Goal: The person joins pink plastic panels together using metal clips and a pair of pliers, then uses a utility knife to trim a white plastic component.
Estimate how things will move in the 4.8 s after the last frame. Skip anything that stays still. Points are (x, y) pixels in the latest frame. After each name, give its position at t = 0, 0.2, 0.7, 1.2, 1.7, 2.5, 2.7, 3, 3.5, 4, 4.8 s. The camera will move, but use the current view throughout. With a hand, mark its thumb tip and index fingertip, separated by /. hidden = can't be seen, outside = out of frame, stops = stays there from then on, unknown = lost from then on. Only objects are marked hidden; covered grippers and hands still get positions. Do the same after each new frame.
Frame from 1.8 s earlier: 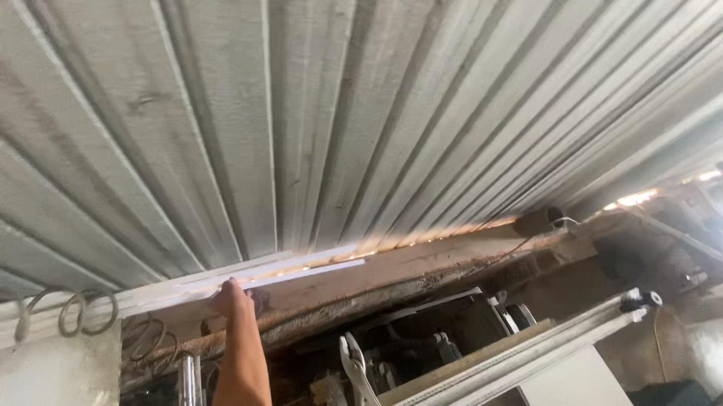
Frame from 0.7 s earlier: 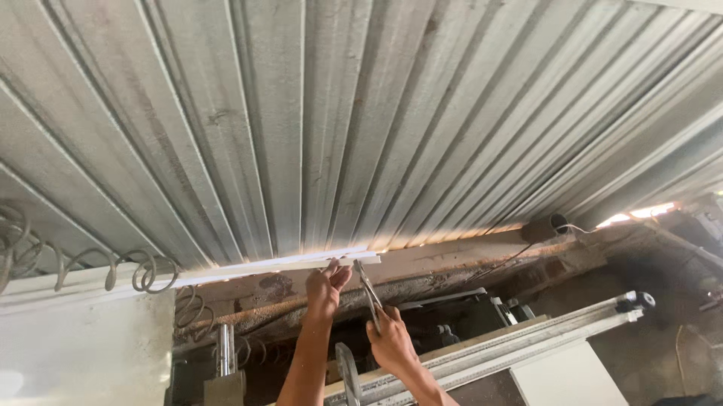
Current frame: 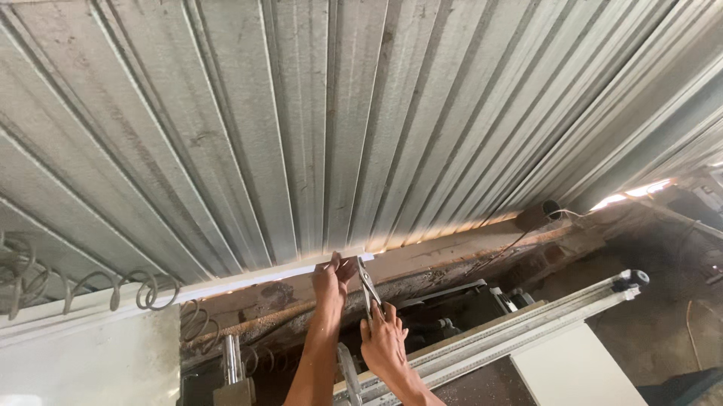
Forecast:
metal pliers: (369, 290) (370, 286) (368, 284) (364, 285) (365, 286) (371, 273) (371, 277) (399, 277) (503, 363) outside outside
long white plastic strip: (275, 275) (276, 274) (277, 274) (278, 275) (279, 274) (282, 273) (278, 275) (296, 270) stops
small white plastic clip: hidden hidden hidden hidden hidden hidden (342, 252) (340, 270) (489, 322) outside outside
left hand: (337, 253)/(340, 257) (340, 253)/(339, 259) (337, 253)/(338, 254) (336, 247)/(340, 252) (336, 245)/(341, 252) (337, 253)/(344, 262) (332, 245)/(334, 244) (331, 267)/(333, 269) (489, 329)/(497, 317) outside outside
right hand: (365, 321)/(372, 301) (365, 319)/(373, 299) (368, 305)/(379, 298) (365, 313)/(363, 317) (358, 323)/(357, 315) (381, 289)/(385, 290) (368, 309)/(371, 298) (400, 316)/(414, 287) outside/(518, 385) outside outside

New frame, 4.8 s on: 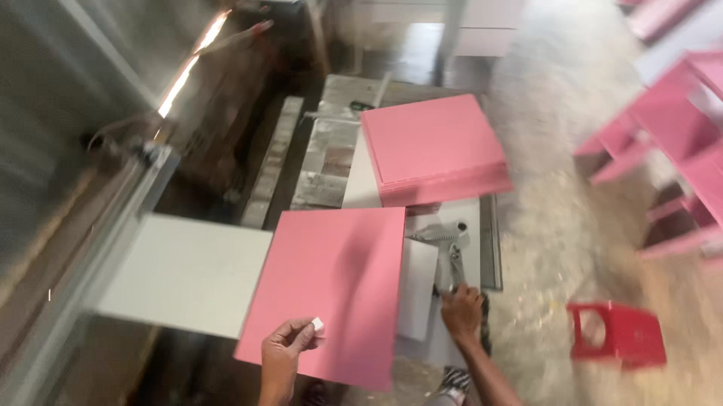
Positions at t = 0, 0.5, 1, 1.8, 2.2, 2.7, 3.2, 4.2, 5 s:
small white plastic clip: (317, 325) (402, 329) (421, 284) (304, 257) (261, 252) (257, 255) (263, 255) (264, 255) (267, 260)
pink plastic panel: (328, 291) (328, 291) (328, 291) (285, 285) (270, 276) (271, 276) (273, 278) stops
left hand: (312, 329)/(315, 320) (404, 338)/(402, 333) (376, 350)/(364, 302) (285, 328)/(279, 310) (265, 279)/(242, 270) (263, 263)/(254, 258) (268, 261)/(258, 258) (270, 269)/(258, 260) (277, 266)/(269, 259)
right hand: (442, 289)/(460, 287) (413, 318)/(403, 305) (428, 281)/(423, 282) (307, 254)/(303, 248) (263, 246)/(261, 245) (260, 251)/(259, 250) (270, 246)/(267, 247) (271, 250)/(282, 254) (271, 256)/(274, 254)

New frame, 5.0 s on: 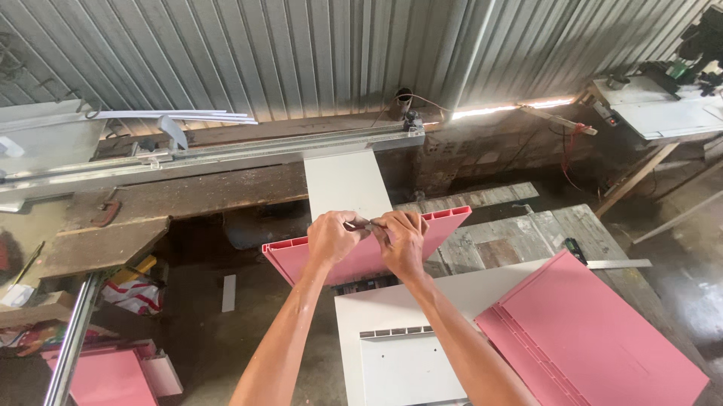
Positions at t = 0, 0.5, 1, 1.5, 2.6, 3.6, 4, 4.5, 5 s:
small white plastic clip: (368, 224) (366, 225) (368, 226) (372, 224) (374, 259) (371, 280) (370, 264) (352, 259) (367, 261)
pink plastic panel: (365, 251) (364, 251) (364, 251) (366, 250) (368, 267) (365, 279) (361, 274) stops
left hand: (367, 232)/(369, 225) (361, 231)/(363, 222) (358, 226)/(360, 229) (359, 232)/(367, 231) (370, 260)/(365, 255) (369, 285)/(373, 280) (364, 271)/(366, 269) (349, 259)/(353, 256) (361, 266)/(365, 263)
right hand: (373, 226)/(375, 228) (371, 225)/(374, 229) (370, 227)/(371, 227) (383, 235)/(382, 216) (409, 260)/(403, 252) (399, 279)/(398, 275) (396, 275)/(393, 268) (390, 271)/(390, 262) (393, 271)/(392, 261)

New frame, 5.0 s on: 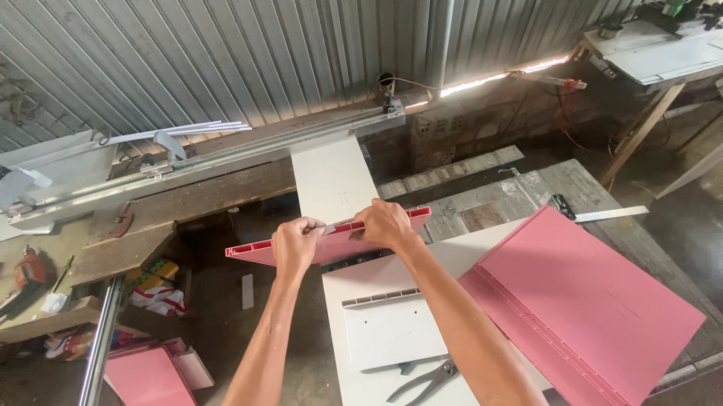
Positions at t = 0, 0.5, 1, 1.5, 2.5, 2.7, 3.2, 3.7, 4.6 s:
small white plastic clip: (328, 229) (325, 228) (331, 231) (332, 227) (328, 218) (328, 217) (324, 218) (327, 215) (323, 207)
left hand: (322, 234)/(326, 230) (322, 235)/(332, 233) (324, 236)/(326, 235) (325, 236)/(327, 237) (325, 219)/(324, 215) (324, 218)/(323, 214) (321, 215)/(321, 215) (324, 214)/(323, 208) (325, 213)/(323, 208)
right hand: (355, 236)/(355, 228) (359, 236)/(356, 231) (359, 236)/(357, 231) (333, 235)/(337, 220) (342, 219)/(334, 223) (343, 218)/(335, 225) (342, 218)/(334, 224) (342, 217)/(338, 191) (342, 218)/(338, 175)

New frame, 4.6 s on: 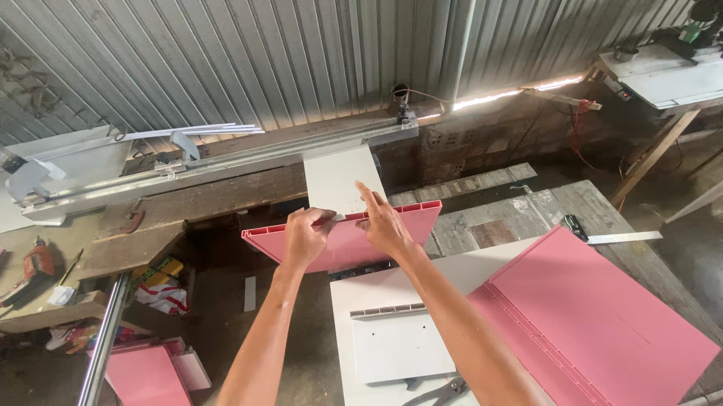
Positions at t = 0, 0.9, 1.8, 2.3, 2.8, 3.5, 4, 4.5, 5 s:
small white plastic clip: (339, 217) (317, 219) (347, 336) (350, 319) (353, 303) stops
pink plastic panel: (343, 240) (342, 241) (344, 237) (347, 238) (355, 277) (355, 231) (377, 281) (376, 270) (373, 279)
left hand: (340, 222)/(339, 218) (321, 223)/(323, 222) (342, 333)/(344, 340) (351, 304)/(353, 309) (351, 318)/(328, 299) (282, 304)/(285, 311) (288, 334)/(300, 337) (298, 296)/(301, 305) (303, 312)/(302, 309)
right hand: (357, 229)/(356, 186) (353, 236)/(335, 202) (348, 219)/(353, 212) (361, 228)/(361, 218) (380, 281)/(369, 275) (363, 186)/(384, 175) (444, 231)/(485, 194) (459, 273)/(456, 262) (453, 294)/(452, 285)

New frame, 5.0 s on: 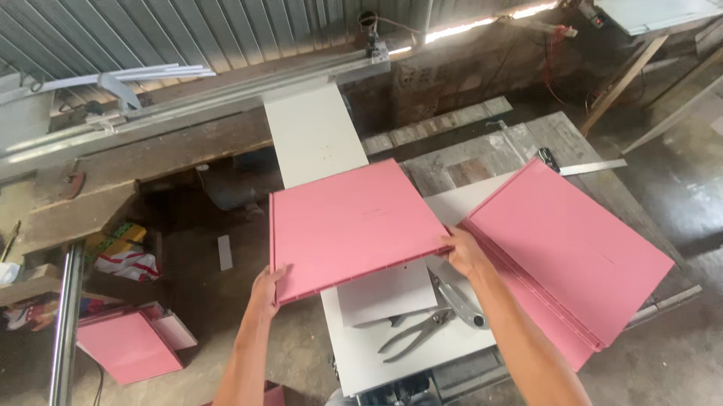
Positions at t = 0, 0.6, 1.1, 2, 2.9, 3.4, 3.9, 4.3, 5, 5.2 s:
pink plastic panel: (352, 227) (341, 215) (315, 244) (335, 160) (314, 145) (317, 135) stops
pink plastic panel: (571, 248) (571, 248) (571, 248) (571, 248) (571, 248) (571, 248) (560, 241) (566, 242) (589, 235) (554, 226)
left hand: (283, 266)/(282, 263) (262, 278)/(265, 272) (247, 323)/(243, 304) (288, 207)/(270, 196) (277, 191)/(260, 196) (305, 214)/(293, 213) (339, 270)/(350, 256) (343, 276)/(347, 247) (342, 327)/(336, 298) (383, 328)/(382, 298)
right hand: (434, 234)/(433, 225) (432, 213)/(431, 197) (401, 223)/(398, 222) (401, 237)/(398, 231) (437, 300)/(453, 287) (578, 320)/(594, 349) (591, 307)/(617, 352) (594, 314)/(614, 349) (635, 299)/(646, 298) (604, 296)/(607, 282)

